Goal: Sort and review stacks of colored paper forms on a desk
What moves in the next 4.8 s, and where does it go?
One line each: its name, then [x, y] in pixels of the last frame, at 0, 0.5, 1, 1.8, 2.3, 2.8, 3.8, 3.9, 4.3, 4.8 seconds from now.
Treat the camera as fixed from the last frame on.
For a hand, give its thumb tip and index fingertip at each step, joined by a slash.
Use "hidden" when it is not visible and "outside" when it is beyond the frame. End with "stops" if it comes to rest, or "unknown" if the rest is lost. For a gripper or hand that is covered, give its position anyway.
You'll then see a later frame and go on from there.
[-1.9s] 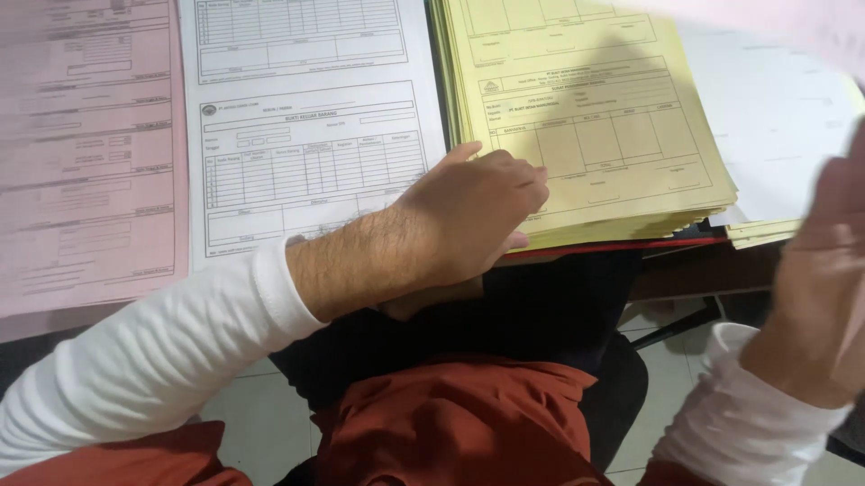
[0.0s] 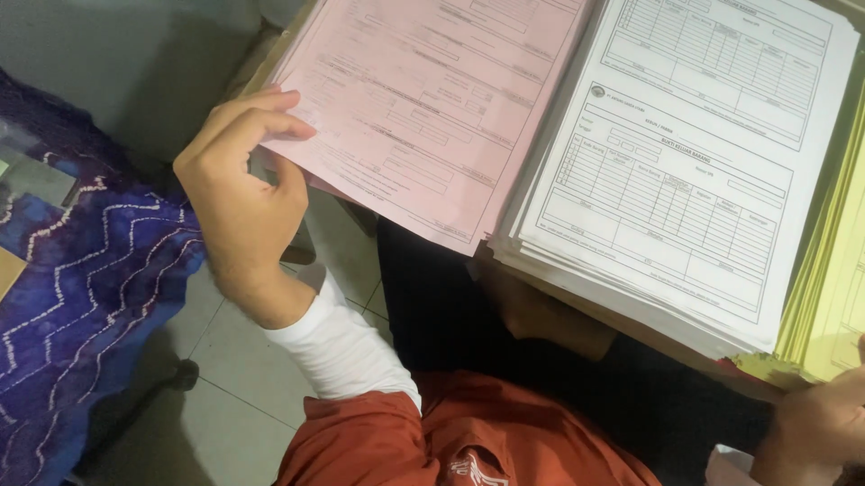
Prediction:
pink printed form: [426, 88] [430, 81] [421, 70] [398, 39] stops
left hand: [261, 157]/[304, 135] [372, 153]/[389, 137] [410, 157]/[423, 135] [814, 390]/outside [819, 371]/[844, 371] [832, 413]/[858, 386] [823, 424]/[856, 385] [818, 425]/[852, 386] [854, 420]/outside [722, 328]/[744, 326]

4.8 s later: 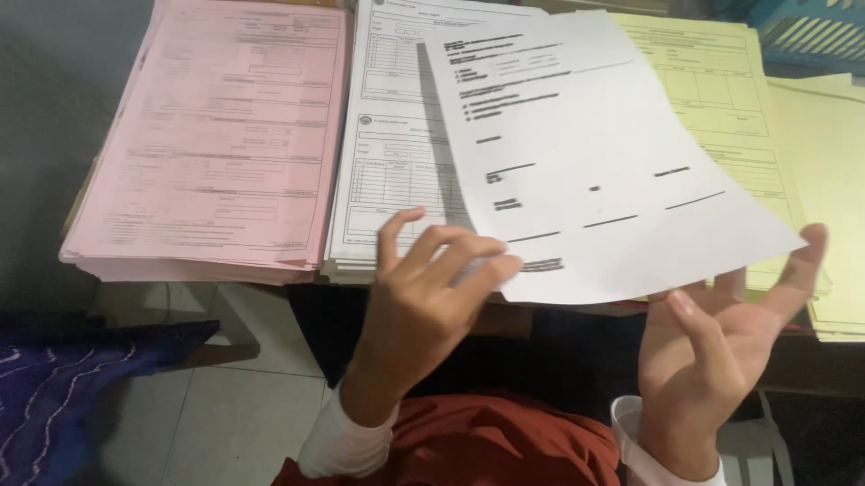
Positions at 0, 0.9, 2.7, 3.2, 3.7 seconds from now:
white sheet with bold black text: [595, 155] [447, 121] [471, 139] stops
yellow form with two tables: [827, 189] [827, 189] [850, 191] hidden hidden
left hand: [509, 266]/[512, 258] [390, 271]/[372, 217] [629, 318]/[634, 266] [626, 323]/[636, 268] [631, 321]/[626, 273]
right hand: [667, 300]/[818, 231] [571, 273]/[519, 236] [860, 294]/outside unknown

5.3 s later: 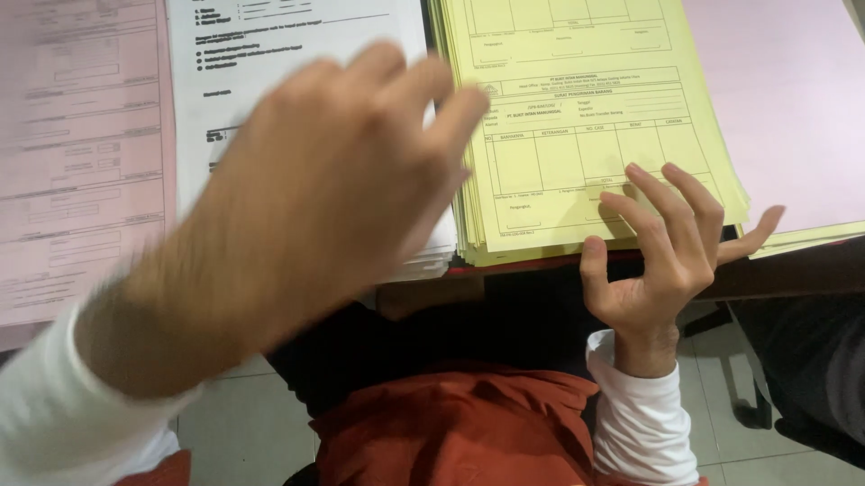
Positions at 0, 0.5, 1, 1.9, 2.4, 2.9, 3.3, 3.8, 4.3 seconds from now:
white sheet with bold black text: [243, 81] [320, 132] [363, 160] [322, 132] [348, 152] [372, 171] stops
yellow form with two tables: [581, 88] [612, 87] [600, 89] [582, 94] [581, 83] [596, 94] [610, 90] [605, 89] [614, 93]
right hand: [593, 227]/[598, 208] [601, 210]/[594, 214] [600, 207]/[588, 210] [619, 206]/[598, 207] [619, 207]/[595, 208] [617, 209]/[597, 210] [609, 186]/[601, 208] [559, 214]/[586, 153] [627, 288]/[639, 250]

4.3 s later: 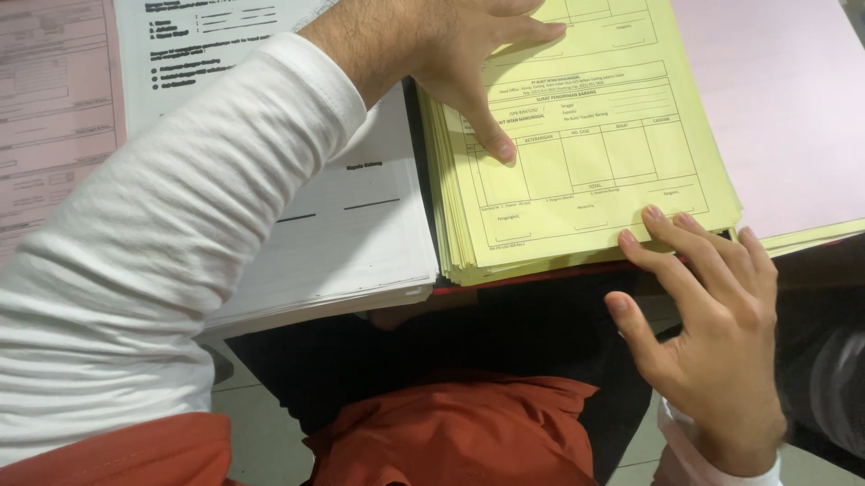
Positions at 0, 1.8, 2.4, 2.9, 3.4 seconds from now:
yellow form with two tables: [581, 88] [565, 65] stops
pink printed form: [784, 94] outside [473, 170] [44, 181] [97, 174]
left hand: [506, 163]/[556, 23] [583, 80]/[619, 40] [300, 193]/[245, 106] outside outside
right hand: [611, 290]/[622, 249] outside [588, 267]/[629, 200] unknown

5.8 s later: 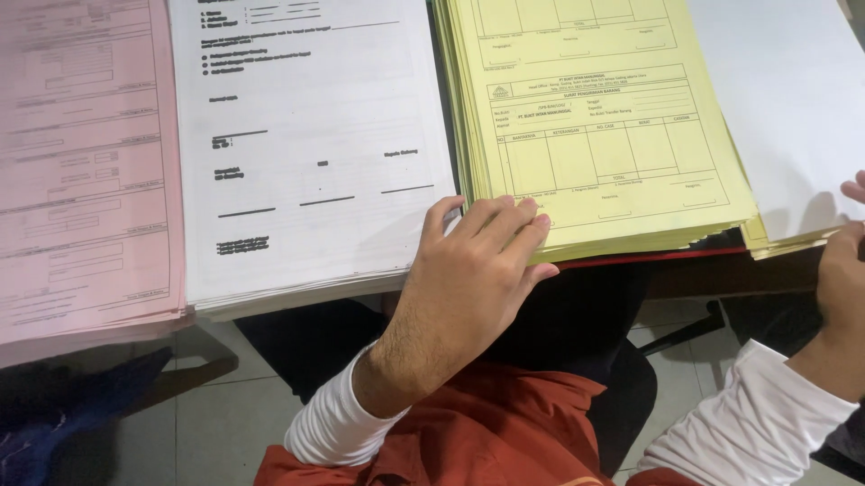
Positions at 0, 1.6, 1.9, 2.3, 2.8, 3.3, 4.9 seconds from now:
white form with tables: [791, 94] hidden hidden [532, 123] [352, 136] [283, 138] [310, 126]
left hand: [551, 267]/[543, 225] [560, 274]/[542, 223] [555, 261]/[583, 268] [555, 277]/[551, 294] [327, 300]/[314, 280] [293, 350]/[210, 236] [548, 260]/[535, 244]

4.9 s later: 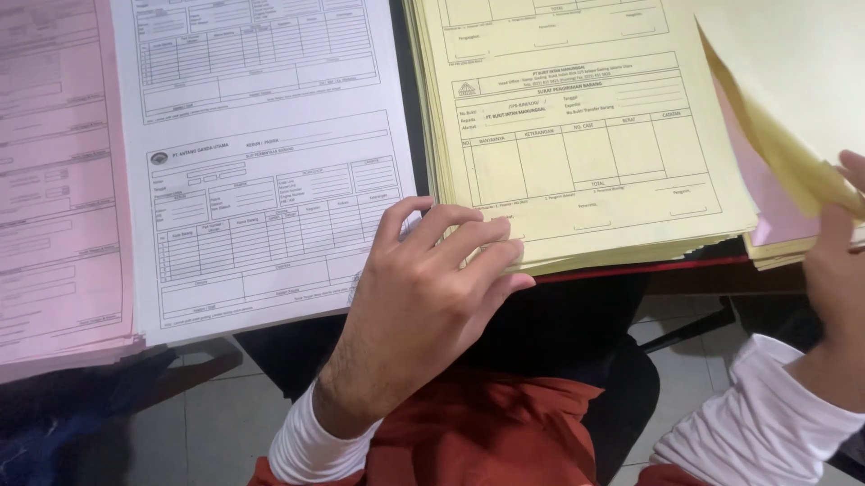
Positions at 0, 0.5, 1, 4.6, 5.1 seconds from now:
yellow form with dense table: hidden hidden [800, 140] [589, 107] [581, 89]
left hand: [528, 274]/[512, 257] [530, 275]/[507, 262] [548, 278]/[541, 249] unknown

